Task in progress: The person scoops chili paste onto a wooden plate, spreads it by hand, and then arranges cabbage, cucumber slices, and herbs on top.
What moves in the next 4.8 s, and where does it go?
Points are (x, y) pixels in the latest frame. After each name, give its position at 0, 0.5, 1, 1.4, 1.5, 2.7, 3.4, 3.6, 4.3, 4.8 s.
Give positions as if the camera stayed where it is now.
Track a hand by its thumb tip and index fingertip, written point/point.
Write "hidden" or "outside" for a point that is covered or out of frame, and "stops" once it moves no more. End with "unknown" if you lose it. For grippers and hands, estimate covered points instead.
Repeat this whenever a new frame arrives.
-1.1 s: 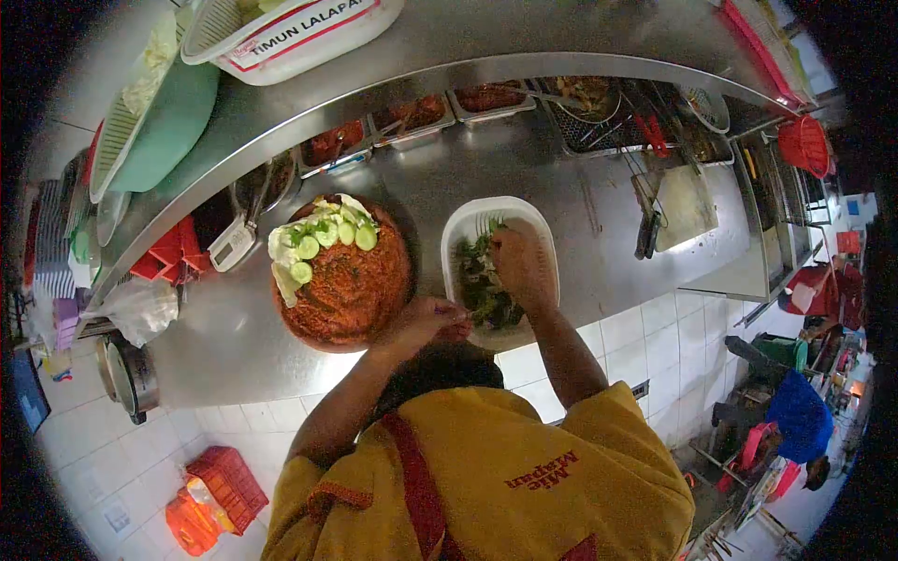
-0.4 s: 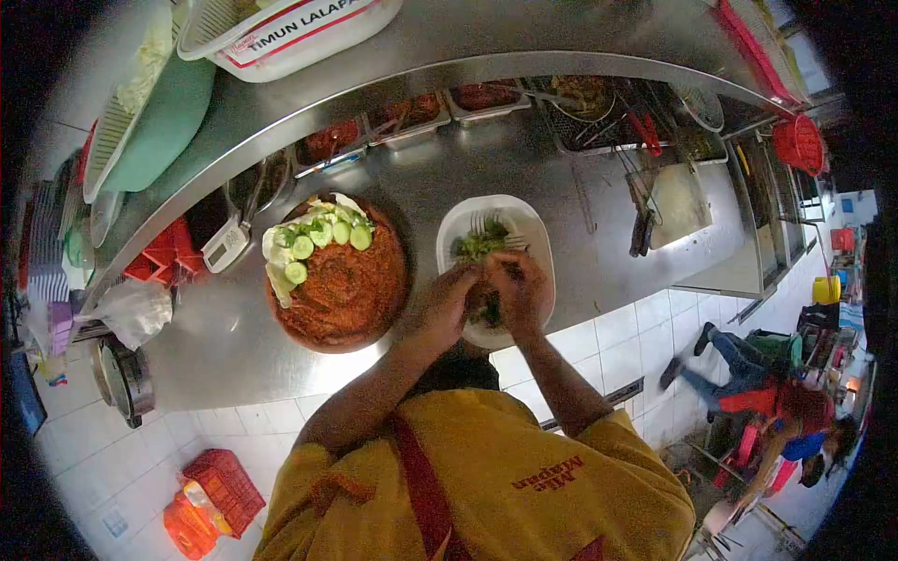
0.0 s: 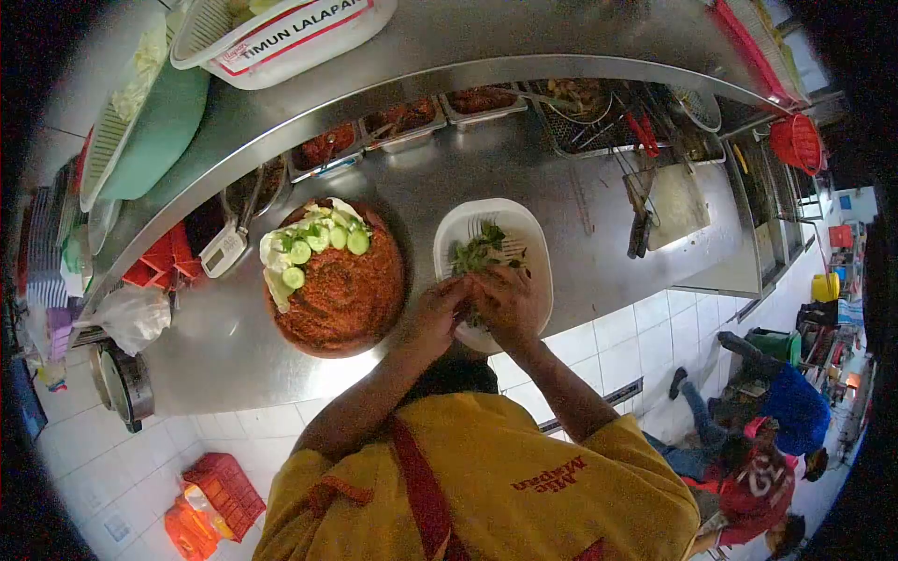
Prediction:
bunch of green herb sprigs: (476, 254) (451, 259) (460, 259) (465, 261) (465, 263) (433, 265) (410, 277) (378, 282) (271, 267) (273, 272)
left hand: (464, 281)/(476, 282) (443, 273)/(452, 272) (459, 277)/(462, 273) (457, 285)/(466, 276) (449, 287)/(458, 279) (427, 283)/(415, 277) (392, 301)/(384, 273) (367, 315)/(356, 278) (278, 291)/(270, 277) (278, 288)/(263, 271)
right hand: (478, 290)/(479, 276) (488, 250)/(490, 236) (513, 247)/(509, 243) (470, 292)/(473, 280) (461, 302)/(462, 290) (460, 268)/(459, 266) (417, 288)/(422, 277) (392, 297)/(396, 286) (278, 260)/(282, 254) (284, 265)/(284, 260)

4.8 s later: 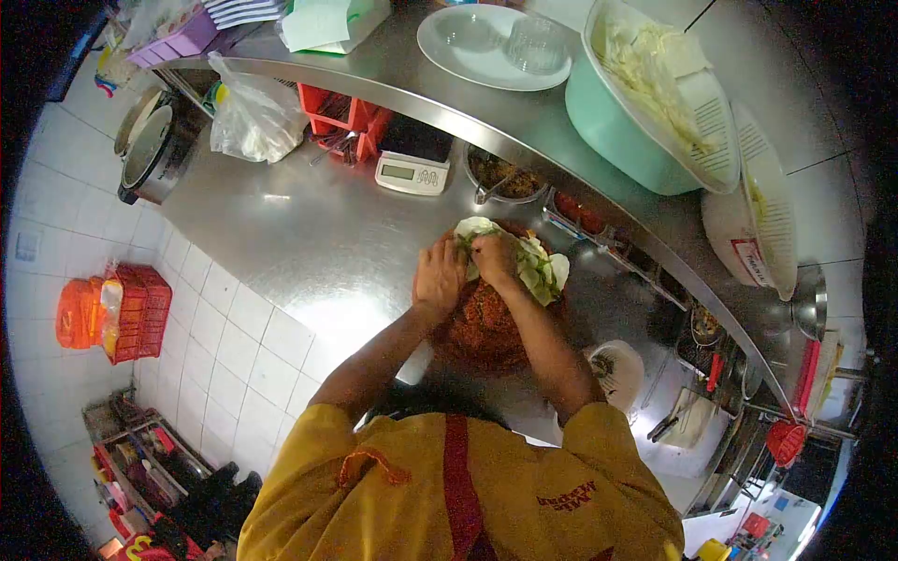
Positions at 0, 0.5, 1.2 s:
left hand: (458, 268)/(458, 243) (454, 267)/(453, 244) (448, 271)/(442, 259)
right hand: (473, 254)/(476, 251) (466, 243)/(463, 238) (519, 308)/(521, 304)

